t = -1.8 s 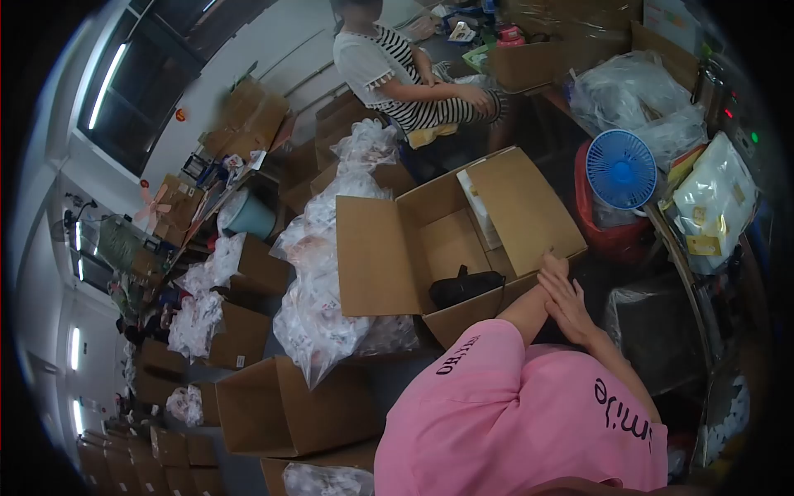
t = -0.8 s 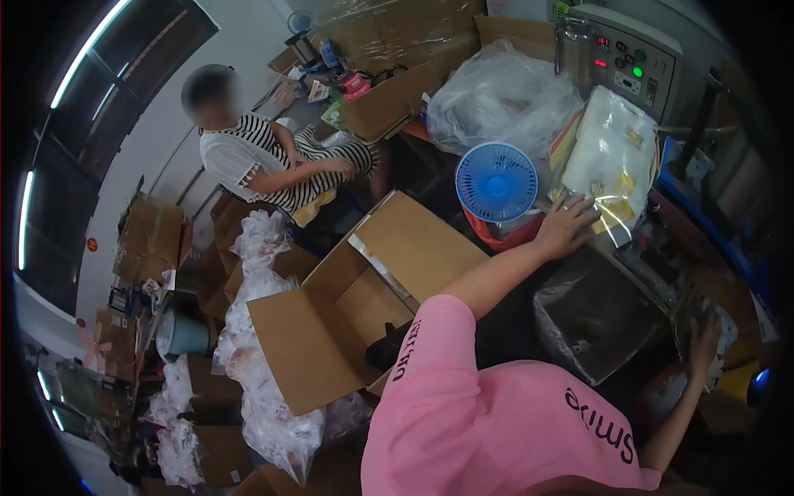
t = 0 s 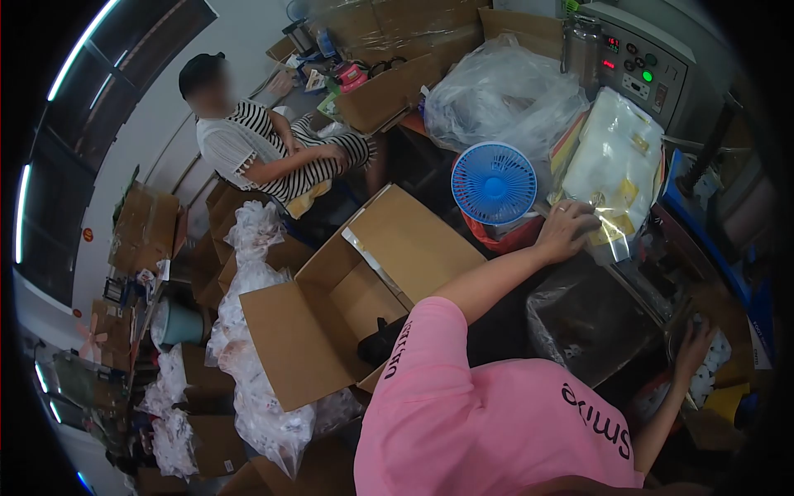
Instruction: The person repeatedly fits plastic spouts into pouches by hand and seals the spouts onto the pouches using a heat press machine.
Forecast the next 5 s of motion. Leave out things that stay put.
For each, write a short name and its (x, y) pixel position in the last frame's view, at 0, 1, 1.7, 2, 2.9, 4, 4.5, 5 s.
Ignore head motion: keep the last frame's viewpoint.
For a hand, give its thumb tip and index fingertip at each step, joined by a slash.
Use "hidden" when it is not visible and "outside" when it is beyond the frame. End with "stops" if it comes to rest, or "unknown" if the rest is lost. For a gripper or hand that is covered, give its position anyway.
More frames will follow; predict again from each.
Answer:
clear pouch with gold label: (614, 171) (613, 169) (613, 164) (617, 245) (600, 318) (641, 320) (637, 309) (637, 309)
white plastic spout: hidden hidden hidden hidden (627, 336) (666, 275) hidden hidden
left hand: (585, 237)/(597, 223) (585, 234)/(595, 217) (587, 223)/(591, 217) (599, 258)/(596, 254) (594, 318)/(594, 315) (642, 299)/(636, 304) (644, 276)/(642, 279) (590, 230)/(597, 219)
right hand: (695, 321)/(706, 313) (700, 331)/(710, 321) (700, 332)/(709, 324) (701, 332)/(708, 323) (628, 340)/(633, 325) (675, 337)/(680, 325) (689, 355)/(694, 351) (687, 337)/(692, 331)

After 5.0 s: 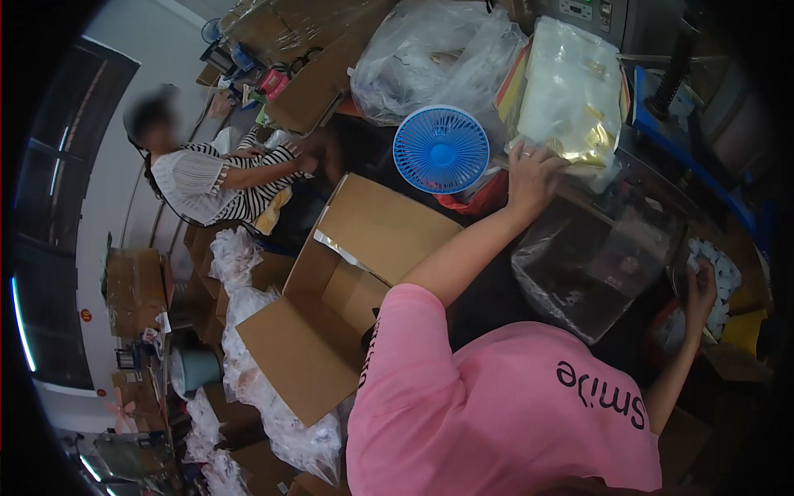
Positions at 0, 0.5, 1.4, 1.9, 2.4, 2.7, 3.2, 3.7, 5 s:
clear pouch with gold label: (571, 102) (614, 279) (636, 252) (633, 235) hidden hidden hidden hidden hidden
clear pouch with gold label: hidden (577, 102) (577, 102) (572, 101) (567, 98) (606, 244) (626, 260) (633, 246) hidden
clear pouch with gold label: hidden hidden hidden hidden hidden (580, 102) (580, 102) (580, 102) (639, 252)
white plastic spout: (695, 264) (646, 273) (657, 202) hidden hidden hidden hidden hidden hidden
white plastic spout: hidden hidden hidden hidden hidden (684, 255) (651, 221) hidden hidden
left hand: (559, 175)/(564, 161) (596, 277)/(597, 275) (638, 229)/(634, 237) (568, 205)/(582, 173) (563, 170)/(564, 162) (599, 252)/(594, 252) (624, 246)/(618, 251) (629, 197)/(619, 196) (642, 216)/(637, 229)
right hand: (692, 268)/(695, 260) (652, 280)/(649, 266) (696, 255)/(703, 243) (701, 252)/(705, 244) (697, 264)/(701, 255) (686, 262)/(689, 249) (674, 249)/(683, 236) (697, 277)/(704, 271) (694, 291)/(699, 286)

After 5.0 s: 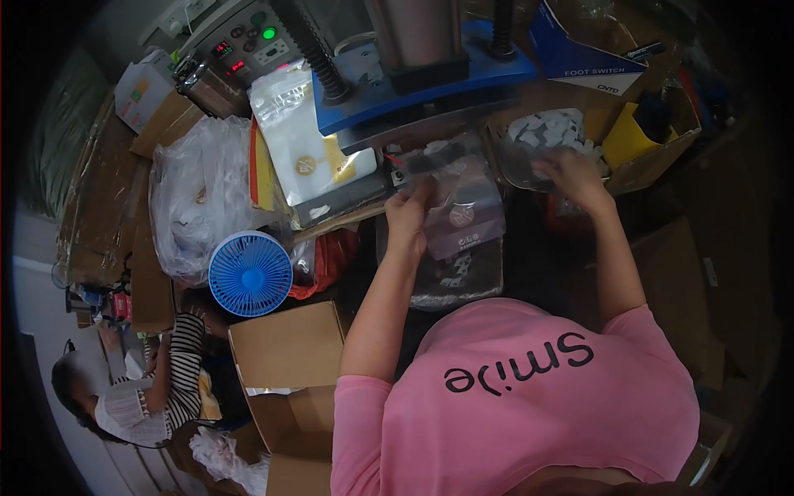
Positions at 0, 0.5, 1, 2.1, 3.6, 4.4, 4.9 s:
clear pouch with gold label: (304, 134) (320, 152) (437, 223) (451, 194) hidden hidden hidden
clear pouch with gold label: hidden hidden (312, 139) (322, 149) (452, 192) hidden hidden
clear pouch with gold label: hidden hidden hidden hidden (330, 161) (443, 228) (451, 205)
white plastic spout: hidden (528, 170) (468, 192) hidden hidden hidden hidden
white plastic spout: hidden hidden hidden hidden hidden (475, 182) (437, 145)
left hand: (427, 173)/(435, 185) (357, 215)/(344, 199) (426, 242)/(423, 242) (356, 213)/(345, 198) (346, 221)/(336, 192) (431, 242)/(427, 243) (447, 200)/(450, 205)
right hand: (541, 169)/(543, 160) (532, 172)/(529, 165) (476, 193)/(465, 179) (526, 144)/(523, 134) (539, 150)/(536, 134) (485, 187)/(473, 170) (517, 157)/(519, 138)

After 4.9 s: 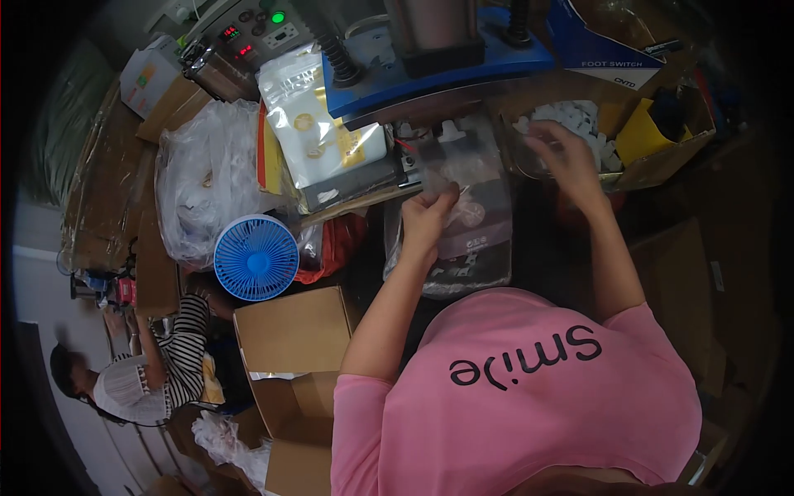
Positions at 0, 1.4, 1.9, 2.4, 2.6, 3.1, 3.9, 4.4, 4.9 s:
clear pouch with gold label: (318, 122) (314, 142) (452, 228) (461, 227) (469, 197) (463, 175) hidden hidden hidden
clear pouch with gold label: hidden hidden (320, 122) (320, 122) (320, 122) (320, 122) (463, 225) (464, 190) (463, 189)
clear pouch with gold label: hidden hidden hidden hidden hidden hidden (319, 120) (319, 120) (343, 175)
white plastic spout: hidden (551, 148) (531, 154) (464, 174) (451, 135) hidden hidden hidden hidden
left hand: (458, 188)/(461, 193) (339, 195)/(336, 192) (439, 222)/(443, 221) (454, 216)/(454, 220) (450, 170)/(451, 174) (374, 160)/(344, 139) (452, 219)/(454, 221) (435, 161)/(438, 167) (350, 207)/(351, 195)
right hand: (530, 147)/(532, 128) (552, 151)/(547, 137) (536, 157)/(533, 147) (474, 186)/(469, 167) (523, 142)/(523, 125) (516, 139)/(518, 128) (466, 190)/(466, 175) (549, 132)/(554, 118) (550, 139)/(546, 127)

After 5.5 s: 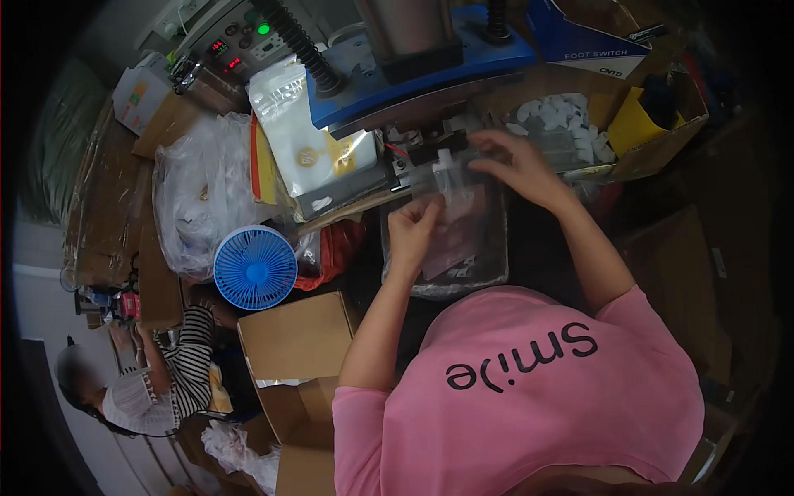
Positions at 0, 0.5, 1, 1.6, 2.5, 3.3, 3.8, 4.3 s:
clear pouch with gold label: (449, 213) (446, 185) (446, 185) hidden hidden hidden hidden hidden
clear pouch with gold label: (308, 126) (308, 126) (307, 144) (466, 227) (463, 181) hidden hidden hidden
clear pouch with gold label: hidden hidden hidden (292, 134) (292, 134) (389, 221) (443, 220) (447, 193)
white plastic spout: hidden hidden (532, 144) (469, 200) hidden hidden hidden hidden
white plastic spout: hidden hidden hidden hidden hidden (488, 156) (441, 168) hidden
left hand: (444, 202)/(444, 205) (398, 164)/(393, 159) (340, 207)/(338, 195) (449, 240)/(445, 237) (429, 169)/(435, 165) (403, 226)/(403, 220) (443, 212)/(447, 222) (422, 167)/(421, 174)
right hand: (475, 167)/(470, 147) (530, 155)/(525, 147) (534, 144)/(532, 142) (470, 201)/(466, 190) (524, 137)/(512, 122) (499, 158)/(487, 146) (481, 177)/(471, 150) (548, 130)/(550, 110)

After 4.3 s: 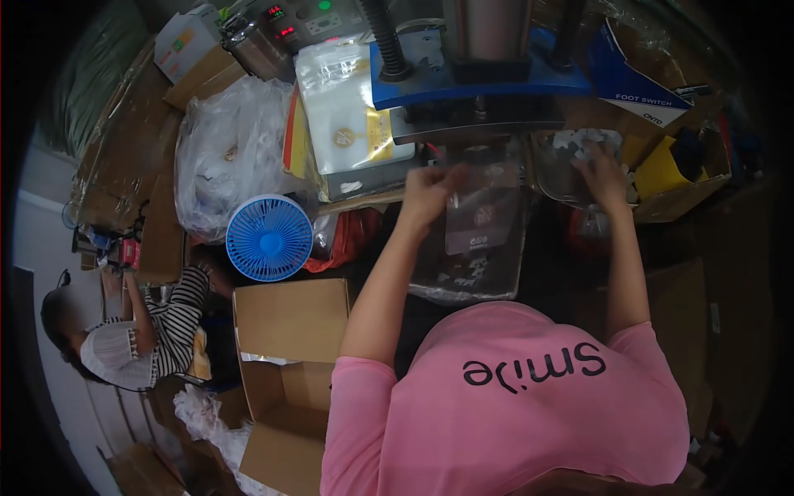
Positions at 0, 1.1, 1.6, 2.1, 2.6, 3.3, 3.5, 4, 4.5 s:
clear pouch with gold label: (350, 112) (484, 229) (487, 210) (487, 195) (487, 195) hidden hidden hidden hidden
clear pouch with gold label: hidden (354, 112) (354, 112) (353, 112) (463, 201) (485, 214) (490, 198) (481, 191) hidden
clear pouch with gold label: hidden hidden hidden hidden (354, 107) (354, 107) (354, 107) (354, 129) (469, 236)
white plastic spout: hidden (493, 206) (482, 149) (482, 150) (482, 151) hidden hidden hidden hidden
white plastic spout: hidden hidden hidden hidden (525, 176) (488, 157) (477, 142) hidden hidden
left hand: (461, 171)/(457, 177) (474, 236)/(472, 234) (477, 190)/(480, 197) (410, 170)/(388, 145) (439, 229)/(440, 224) (482, 205)/(484, 211) (471, 175)/(476, 187) (389, 199)/(380, 181) (462, 241)/(460, 237)
right hand: (581, 161)/(586, 142) (498, 202)/(502, 191) (550, 178)/(548, 163) (555, 194)/(552, 176) (534, 180)/(530, 163) (521, 175)/(517, 153) (558, 154)/(558, 137) (567, 157)/(566, 150) (497, 209)/(489, 199)

